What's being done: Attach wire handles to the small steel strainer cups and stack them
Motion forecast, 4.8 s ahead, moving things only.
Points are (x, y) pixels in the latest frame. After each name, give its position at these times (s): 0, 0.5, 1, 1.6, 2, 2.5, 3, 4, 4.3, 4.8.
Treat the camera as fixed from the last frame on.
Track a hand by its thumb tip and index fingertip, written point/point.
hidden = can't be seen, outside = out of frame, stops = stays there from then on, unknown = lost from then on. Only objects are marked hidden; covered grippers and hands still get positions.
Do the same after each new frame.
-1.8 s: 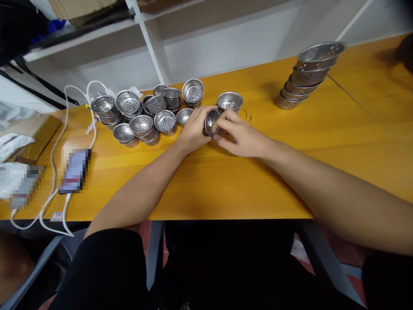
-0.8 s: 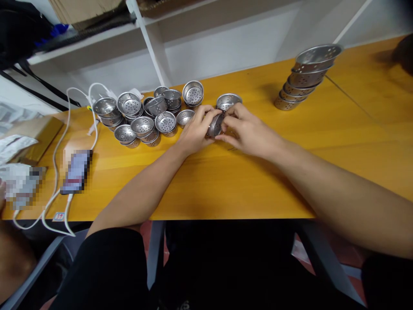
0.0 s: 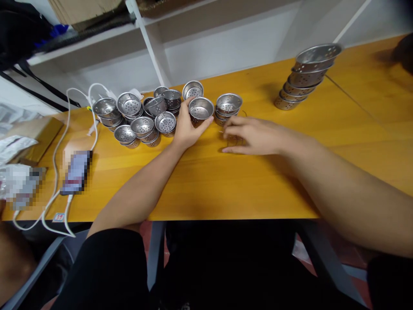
perforated steel strainer cup: (201, 110) (202, 101) (216, 106) (216, 108) (218, 106) (229, 95) stops
stack of steel strainer cups: (228, 109) (223, 112) (216, 122) (216, 125) (216, 123) (227, 110) stops
perforated steel strainer cup: (185, 118) (185, 118) (185, 118) (185, 118) (194, 119) (204, 121) (211, 119) (217, 121) (212, 118) (201, 111)
left hand: (209, 120)/(195, 94) (213, 114)/(192, 84) (214, 117)/(206, 89) (214, 118)/(213, 94) (211, 119)/(203, 94) (205, 128)/(207, 122) (219, 131)/(206, 99) (222, 135)/(222, 107) (220, 130)/(213, 102) (209, 116)/(195, 97)
right hand: (221, 150)/(225, 143) (224, 123)/(225, 101) (219, 129)/(217, 97) (222, 120)/(211, 105) (220, 125)/(216, 106) (233, 112)/(239, 76) (221, 135)/(210, 121) (218, 135)/(222, 127) (219, 138)/(222, 132) (220, 150)/(224, 142)

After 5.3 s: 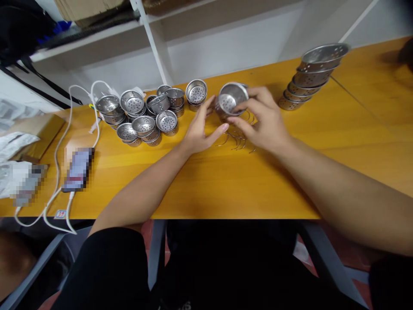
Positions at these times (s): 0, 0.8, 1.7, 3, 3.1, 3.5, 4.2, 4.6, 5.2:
perforated steel strainer cup: (231, 100) (244, 81) (229, 76) (267, 67) stops
perforated steel strainer cup: (196, 91) (196, 91) (196, 91) (196, 91) (196, 91) (198, 93) (227, 105) (222, 118) (218, 115)
perforated steel strainer cup: hidden hidden hidden hidden hidden hidden (215, 114) (211, 126) (209, 123)
left hand: (223, 128)/(214, 93) (226, 136)/(225, 107) (221, 136)/(220, 111) (221, 138)/(220, 119) (221, 138)/(221, 121) (221, 137)/(222, 124) (225, 129)/(211, 97) (225, 135)/(222, 112) (224, 132)/(216, 105)
right hand: (229, 123)/(226, 107) (234, 116)/(231, 89) (228, 94)/(225, 93) (224, 101)/(216, 85) (211, 108)/(206, 91) (191, 110)/(200, 103) (218, 125)/(236, 118) (214, 135)/(214, 125) (220, 129)/(222, 125)

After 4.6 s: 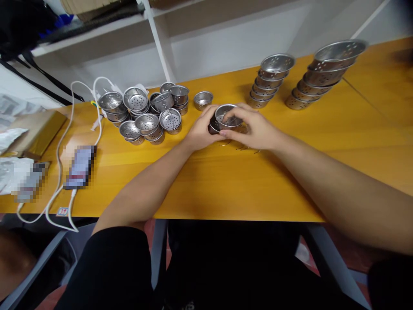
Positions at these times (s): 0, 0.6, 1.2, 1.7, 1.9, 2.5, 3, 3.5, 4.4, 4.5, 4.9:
perforated steel strainer cup: (228, 117) (223, 114) (224, 116) (220, 110) (217, 107) (237, 101) (229, 112) stops
perforated steel strainer cup: (215, 125) (213, 123) (214, 122) (209, 117) (207, 117) (212, 117) (214, 115) (221, 119) (216, 116) (213, 113) (208, 108)
left hand: (230, 135)/(227, 111) (228, 132)/(221, 104) (224, 129)/(228, 103) (222, 125)/(216, 99) (219, 122)/(210, 97) (224, 124)/(211, 96) (225, 125)/(216, 101) (227, 130)/(224, 105) (225, 124)/(221, 102) (223, 124)/(216, 100) (220, 117)/(202, 96)
right hand: (218, 135)/(219, 124) (225, 128)/(227, 125) (231, 127)/(233, 123) (235, 126)/(235, 123) (232, 136)/(236, 132) (236, 115)/(236, 116) (229, 119)/(223, 113) (219, 135)/(218, 131) (226, 122)/(232, 120) (230, 119)/(236, 118) (236, 127)/(241, 122)

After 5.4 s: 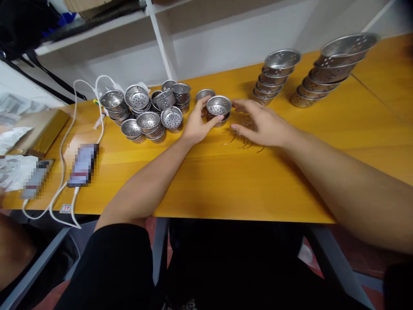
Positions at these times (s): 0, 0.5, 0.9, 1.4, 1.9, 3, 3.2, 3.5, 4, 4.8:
perforated steel strainer cup: (219, 118) (219, 119) (220, 120) (225, 119) (232, 117) hidden hidden hidden (224, 118) (217, 120)
perforated steel strainer cup: (219, 107) (219, 109) (220, 109) (227, 109) (234, 107) hidden hidden hidden (226, 107) (217, 113)
perforated steel strainer cup: (205, 96) (205, 96) (205, 96) (207, 104) (209, 105) (225, 113) (225, 114) (225, 114) (208, 97) (217, 101)
left hand: (222, 118)/(211, 98) (222, 119)/(214, 103) (216, 110)/(209, 95) (209, 122)/(210, 107) (218, 111)/(210, 108) (234, 130)/(232, 99) (233, 131)/(231, 98) (232, 131)/(232, 99) (214, 104)/(197, 81) (218, 111)/(209, 92)
right hand: (230, 128)/(226, 105) (231, 126)/(221, 111) (226, 132)/(216, 110) (232, 122)/(232, 115) (239, 118)/(238, 113) (230, 130)/(226, 118) (230, 131)/(231, 119) (232, 129)/(237, 120) (234, 138)/(238, 132) (228, 130)/(223, 96)

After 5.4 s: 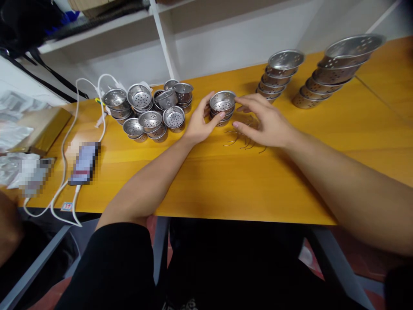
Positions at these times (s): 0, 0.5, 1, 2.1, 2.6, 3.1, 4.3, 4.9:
perforated steel strainer cup: (221, 121) (222, 121) (221, 121) (225, 105) stops
perforated steel strainer cup: (221, 114) (222, 114) (222, 114) (227, 98) stops
perforated steel strainer cup: (223, 102) (223, 102) (223, 102) (228, 90) stops
perforated steel strainer cup: (174, 117) (174, 117) (174, 117) (174, 117) (175, 118) (198, 101) (230, 115) (228, 117)
perforated steel strainer cup: hidden hidden hidden hidden hidden (194, 117) (220, 124) (218, 126)
left hand: (222, 112)/(217, 90) (223, 113)/(218, 91) (224, 111)/(219, 91) (225, 133)/(230, 124) unknown
right hand: (233, 126)/(227, 100) (234, 122)/(227, 103) (233, 123)/(225, 101) (209, 134)/(199, 129) (188, 129)/(184, 128) (205, 119)/(200, 118) (237, 133)/(224, 121) (238, 129)/(239, 129)

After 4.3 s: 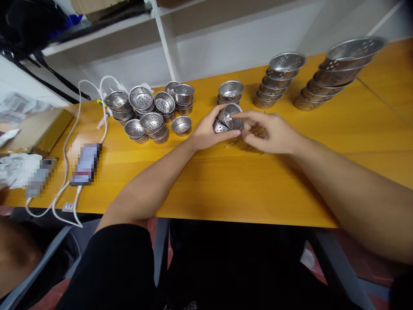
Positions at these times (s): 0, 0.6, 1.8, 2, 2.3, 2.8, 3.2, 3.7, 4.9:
perforated steel strainer cup: (232, 117) (229, 118) (223, 108) (225, 110) (227, 111) (235, 77) (234, 83) stops
perforated steel strainer cup: (221, 126) (219, 128) (215, 121) (217, 122) (216, 121) (214, 115) (217, 116) (218, 114) (222, 118)
left hand: (241, 134)/(233, 108) (235, 131)/(235, 112) (224, 108)/(222, 108) (227, 113)/(225, 109) (231, 124)/(229, 109) (230, 119)/(216, 107) (232, 121)/(218, 107) (230, 124)/(216, 105) (224, 131)/(227, 106)
right hand: (238, 135)/(225, 123) (239, 131)/(240, 130) (240, 135)/(246, 130) (238, 136)/(240, 126) (232, 129)/(222, 125) (235, 90)/(229, 95) (232, 97)/(230, 101) (230, 101)/(221, 97) (223, 126)/(222, 124)

